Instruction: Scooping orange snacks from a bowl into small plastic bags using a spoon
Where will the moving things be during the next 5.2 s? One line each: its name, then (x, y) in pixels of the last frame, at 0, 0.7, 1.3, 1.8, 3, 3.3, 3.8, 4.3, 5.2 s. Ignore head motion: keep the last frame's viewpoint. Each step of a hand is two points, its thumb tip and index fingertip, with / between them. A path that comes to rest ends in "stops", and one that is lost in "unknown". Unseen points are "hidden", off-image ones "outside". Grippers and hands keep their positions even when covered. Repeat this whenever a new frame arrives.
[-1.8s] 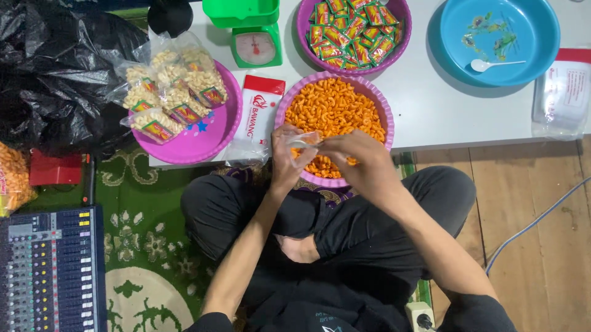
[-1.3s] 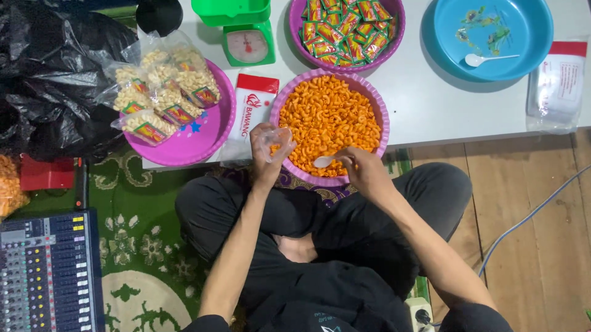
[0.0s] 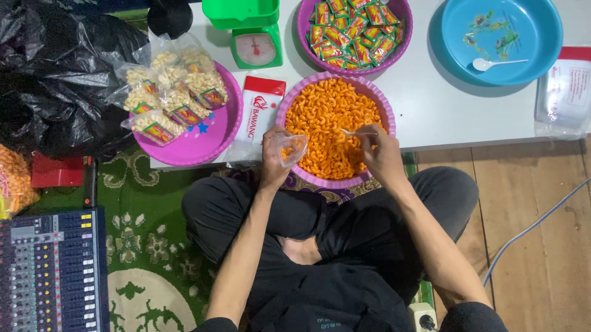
white plastic spoon: (356, 133) (386, 119) (375, 122) (372, 124) (377, 119) (377, 120) (378, 117) (369, 117) (377, 120)
right hand: (362, 138)/(355, 134) (395, 122)/(392, 118) (387, 121)/(389, 118) (383, 121)/(383, 118) (388, 117)/(393, 115) (389, 118)/(393, 116) (386, 117)/(389, 115) (373, 121)/(370, 119) (384, 119)/(388, 117)

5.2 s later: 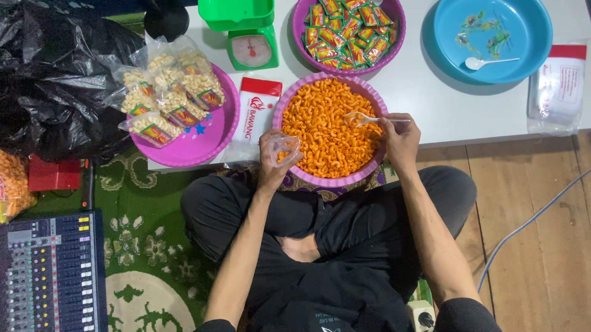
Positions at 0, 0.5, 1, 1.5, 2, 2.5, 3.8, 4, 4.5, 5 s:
white plastic spoon: (374, 119) (379, 113) (378, 113) (382, 114) (379, 114) (371, 116) (371, 115) (372, 116) (369, 120) (320, 143)
left hand: (304, 155)/(279, 130) (303, 154)/(278, 129) (304, 155)/(279, 129) (305, 156)/(279, 130) (304, 155)/(278, 130) (304, 156)/(279, 130) (305, 154)/(279, 129) (305, 155)/(279, 129) (309, 158)/(283, 131) (316, 163)/(286, 132)
right hand: (381, 118)/(384, 115) (386, 117)/(388, 113) (386, 116)/(391, 112) (388, 114)/(390, 112) (386, 116)/(389, 113) (377, 115)/(379, 112) (378, 114)/(381, 111) (382, 115)/(386, 113) (379, 119)/(383, 116) (329, 139)/(327, 137)

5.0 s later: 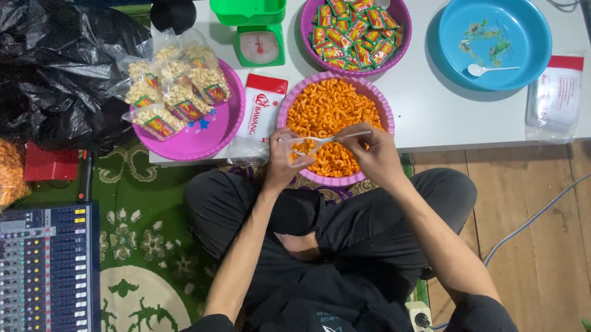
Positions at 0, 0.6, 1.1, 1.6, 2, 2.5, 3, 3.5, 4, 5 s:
white plastic spoon: (329, 139) (309, 149) (301, 161) (294, 153) (294, 151) (293, 146) (293, 144) (299, 140) (303, 144) (299, 153)
left hand: (321, 160)/(292, 129) (315, 163)/(291, 130) (316, 167)/(296, 134) (313, 166)/(292, 132) (314, 162)/(293, 130) (312, 161)/(287, 125) (310, 166)/(288, 127) (259, 134)/(288, 123) (278, 139)/(282, 132) (312, 162)/(289, 132)
right hand: (338, 136)/(336, 134) (321, 156)/(312, 156) (307, 165)/(312, 168) (307, 162)/(300, 161) (300, 160)/(293, 158) (304, 158)/(300, 161) (310, 158)/(294, 155) (313, 145)/(300, 140) (314, 146)/(305, 142) (309, 163)/(300, 159)

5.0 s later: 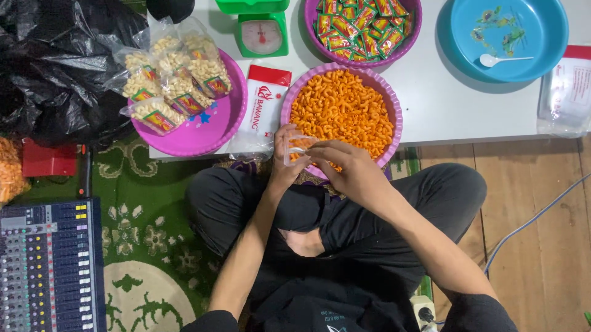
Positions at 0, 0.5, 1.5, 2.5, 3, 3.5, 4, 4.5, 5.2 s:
white plastic spoon: (304, 151) (305, 146) (304, 146) (304, 147) (368, 120) (396, 114) (400, 117) stops
right hand: (315, 161)/(305, 158) (315, 157)/(306, 156) (309, 158)/(300, 158) (314, 157)/(306, 160) (397, 124)/(395, 117) (409, 119)/(405, 114) (416, 115)/(415, 113) (423, 116)/(420, 115) (426, 116)/(423, 115)

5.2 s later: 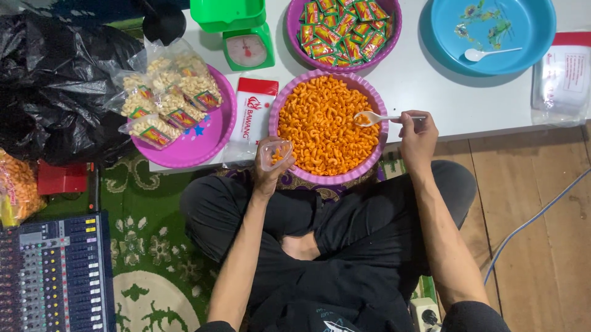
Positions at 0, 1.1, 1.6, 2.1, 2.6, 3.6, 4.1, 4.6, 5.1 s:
white plastic spoon: (385, 117) (391, 113) (384, 116) (381, 116) (379, 113) (375, 113) (371, 117) stops
right hand: (406, 115)/(404, 114) (409, 113)/(407, 110) (397, 112)/(396, 111) (401, 113)/(401, 114) (396, 111)/(394, 109) (395, 109)/(394, 109) (385, 113)/(385, 112) (392, 113)/(392, 113) (385, 113)/(386, 113)

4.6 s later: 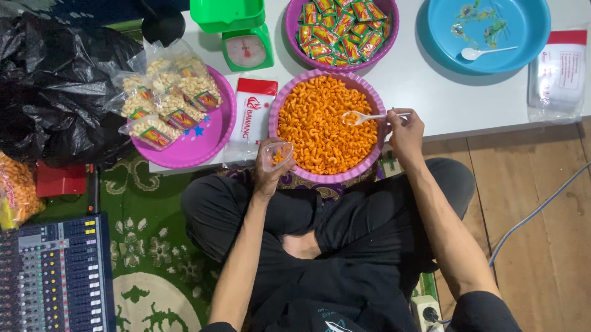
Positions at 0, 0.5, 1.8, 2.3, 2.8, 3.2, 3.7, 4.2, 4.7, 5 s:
small clear plastic bag: (278, 156) (278, 156) (294, 154) (296, 161) (296, 160) (295, 162) (296, 158) (275, 134) (278, 155) (278, 153)
white plastic spoon: (373, 116) (370, 114) (300, 147) (297, 157) (297, 156) (295, 158) (298, 158) (378, 106) stops
left hand: (293, 160)/(276, 139) (293, 160)/(278, 138) (316, 165)/(295, 136) (317, 165)/(294, 141) (315, 165)/(291, 137) (307, 171)/(287, 139) (309, 165)/(288, 134) (290, 140)/(270, 115) (291, 159)/(276, 135) (292, 157)/(277, 136)
right hand: (392, 112)/(392, 111) (385, 111)/(386, 111) (320, 155)/(305, 157) (311, 168)/(307, 170) (309, 168)/(307, 170) (312, 168)/(303, 168) (312, 160)/(304, 166) (389, 107)/(385, 105) (390, 108)/(388, 106) (392, 109)/(390, 106)

